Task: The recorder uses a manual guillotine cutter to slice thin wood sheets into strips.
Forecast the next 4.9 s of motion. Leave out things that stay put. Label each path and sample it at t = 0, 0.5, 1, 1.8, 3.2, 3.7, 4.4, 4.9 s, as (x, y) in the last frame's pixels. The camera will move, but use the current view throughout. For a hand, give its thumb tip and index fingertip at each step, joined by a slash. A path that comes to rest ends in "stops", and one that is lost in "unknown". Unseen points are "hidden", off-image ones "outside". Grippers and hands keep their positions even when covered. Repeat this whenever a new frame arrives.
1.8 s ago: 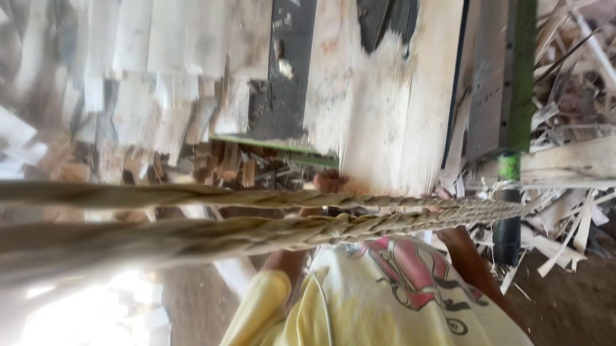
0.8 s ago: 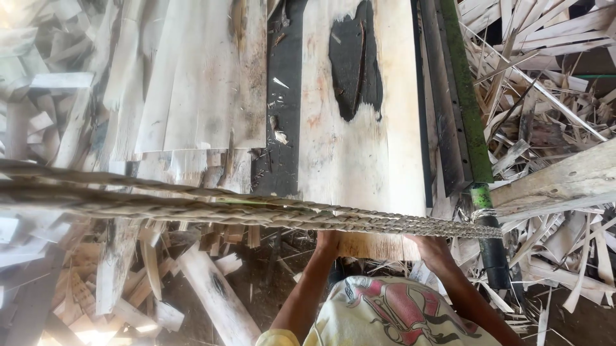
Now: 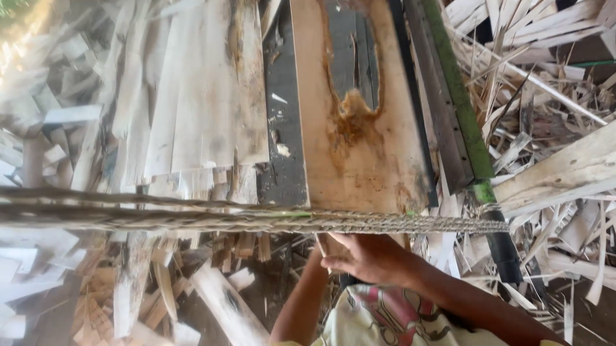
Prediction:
wood veneer sheet with a large hole: (358, 125) (361, 138) (358, 136) (356, 140) (362, 149) (357, 154) (348, 152) (230, 209)
left hand: (316, 239)/(316, 213) (324, 224)/(329, 230) (325, 227)/(327, 228) (323, 231)/(327, 233) (330, 219)/(328, 215) (317, 198)/(323, 202) (320, 194)/(320, 192) (243, 303)/(243, 296)
right hand: (326, 259)/(327, 224) (394, 258)/(391, 255) (395, 257)/(391, 255) (398, 252)/(394, 256) (405, 249)/(408, 262) (407, 246)/(401, 247) (378, 256)/(375, 249) (351, 266)/(344, 256)

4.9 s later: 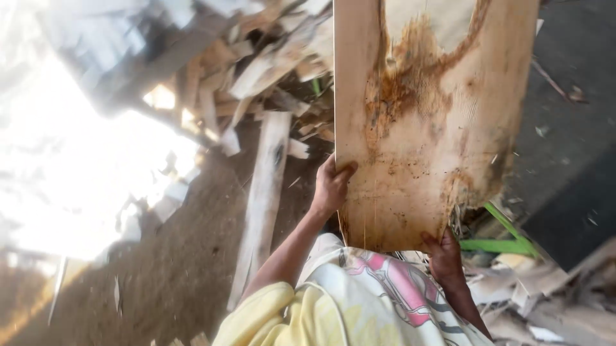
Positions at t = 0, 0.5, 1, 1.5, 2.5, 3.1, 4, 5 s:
wood veneer sheet with a large hole: (424, 91) (208, 148) outside outside hidden hidden hidden hidden
wide stained veneer sheet with a dark knot: outside outside outside outside outside outside outside (513, 73)
left hand: (353, 166)/(354, 161) (186, 230)/(185, 222) outside (280, 212)/(276, 204) (388, 86)/(391, 91) (398, 64)/(401, 75) (330, 98)/(326, 98) (382, 140)/(373, 118)
right hand: (424, 233)/(426, 221) (307, 237)/(298, 226) (205, 311)/(201, 307) (329, 185)/(329, 177) (380, 191)/(381, 188) (430, 168)/(432, 164) (444, 160)/(454, 171) (519, 217)/(551, 243)

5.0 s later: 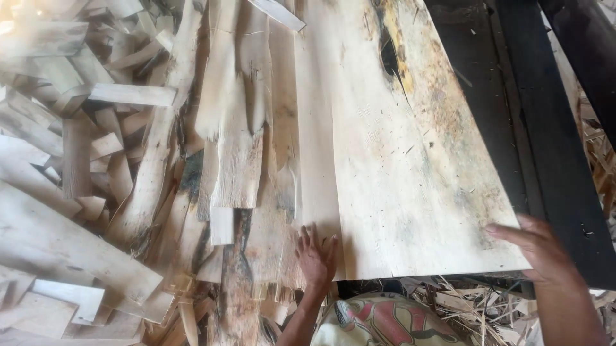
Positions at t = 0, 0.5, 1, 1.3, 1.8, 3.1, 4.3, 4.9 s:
wide stained veneer sheet with a dark knot: (409, 144) (568, 134) (484, 158) (450, 165) (447, 165) (492, 170) (488, 166) (480, 172)
left hand: (340, 235)/(311, 220) (451, 177)/(461, 180) (371, 239)/(399, 236) (328, 261)/(361, 251) (370, 259)/(364, 249) (547, 236)/(519, 208) (502, 226)/(498, 215) (405, 292)/(415, 292)

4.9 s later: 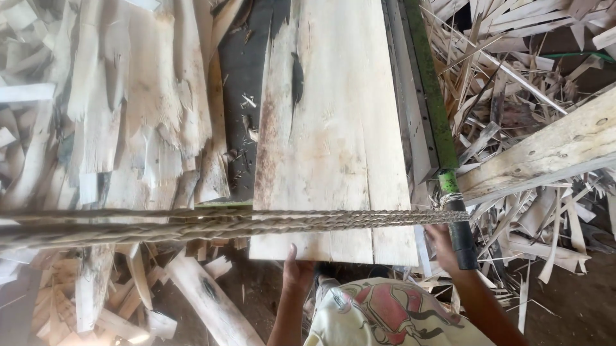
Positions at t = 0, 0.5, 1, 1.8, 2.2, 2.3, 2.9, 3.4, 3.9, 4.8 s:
wide stained veneer sheet with a dark knot: (332, 125) (313, 140) (332, 123) (328, 115) (324, 113) (317, 117) (328, 141) (335, 123) (343, 139) (332, 134)
green guillotine blade arm with black handle: (435, 111) (434, 105) (428, 105) (421, 93) (422, 87) (424, 79) (443, 102) (448, 94) (447, 110) (441, 100)
left hand: (292, 244)/(303, 243) (296, 273)/(302, 272) (319, 230)/(317, 229) (307, 227)/(307, 224) (299, 222)/(295, 217) (297, 232)/(292, 228) (300, 322)/(301, 314) (306, 258)/(304, 251) (333, 269)/(332, 264) (310, 252)/(308, 249)
right hand: (423, 226)/(423, 225) (455, 233)/(458, 198) (441, 236)/(445, 209) (415, 242)/(432, 208) (410, 241)/(427, 210) (414, 237)/(428, 204) (483, 242)/(475, 224) (462, 239)/(459, 211) (453, 242)/(457, 218) (426, 237)/(441, 211)

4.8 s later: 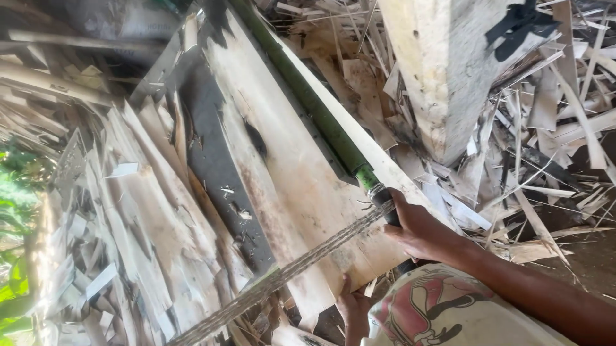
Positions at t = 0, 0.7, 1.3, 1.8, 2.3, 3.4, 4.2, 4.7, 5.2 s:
wide stained veneer sheet with a dark knot: (294, 173) (292, 174) (291, 182) (257, 205) (280, 188) (273, 158) (274, 148) (272, 145) (291, 138)
green guillotine blade arm with black handle: (318, 115) (196, 193) (206, 200) (211, 202) (232, 196) (305, 119) (312, 122) (304, 129) (302, 132)
left hand: (336, 281)/(337, 277) (349, 291)/(352, 287) (365, 313)/(365, 308) (328, 300)/(330, 295) (352, 290)/(359, 283) (317, 248)/(319, 250) (320, 236)/(325, 239) (310, 223)/(315, 221) (325, 218)/(326, 217)
right hand: (382, 230)/(387, 196) (385, 223)/(385, 194) (390, 220)/(382, 190) (389, 222)/(384, 191) (388, 225)/(391, 199) (384, 233)/(389, 206) (398, 230)/(406, 203) (404, 237)/(412, 211) (424, 232)/(430, 204)

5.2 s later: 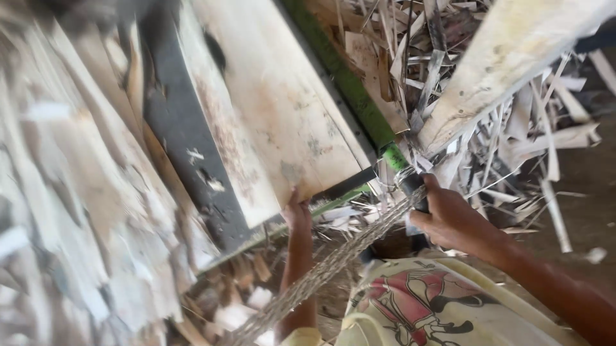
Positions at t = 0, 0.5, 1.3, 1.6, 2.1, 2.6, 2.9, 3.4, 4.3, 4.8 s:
wide stained veneer sheet with a dark knot: (269, 96) (256, 100) (217, 177) (211, 181) (219, 174) (182, 223) stops
green guillotine blade arm with black handle: (351, 91) (314, 98) (321, 104) (321, 104) (321, 104) (321, 104) (321, 104) (311, 126) (331, 133) (350, 140)
long narrow veneer strip: (375, 86) (355, 87) (336, 87) (328, 72) (351, 58) (307, 49) (228, 131) (252, 187) (218, 226) (287, 172)
left hand: (295, 191)/(294, 190) (296, 175)/(300, 175) (261, 314)/(264, 310) (266, 310)/(261, 303) (271, 261)/(240, 262) (334, 76)/(306, 55) (283, 174)/(277, 160) (280, 284)/(276, 274) (220, 285)/(214, 263) (232, 197)/(226, 201)
right hand: (412, 218)/(420, 191) (412, 204)/(418, 182) (358, 138)/(360, 134) (350, 139)/(342, 143) (382, 122)/(388, 112) (381, 124)/(386, 117) (420, 110)/(414, 104) (428, 206)/(427, 176) (441, 208)/(444, 179) (438, 216)/(442, 178)

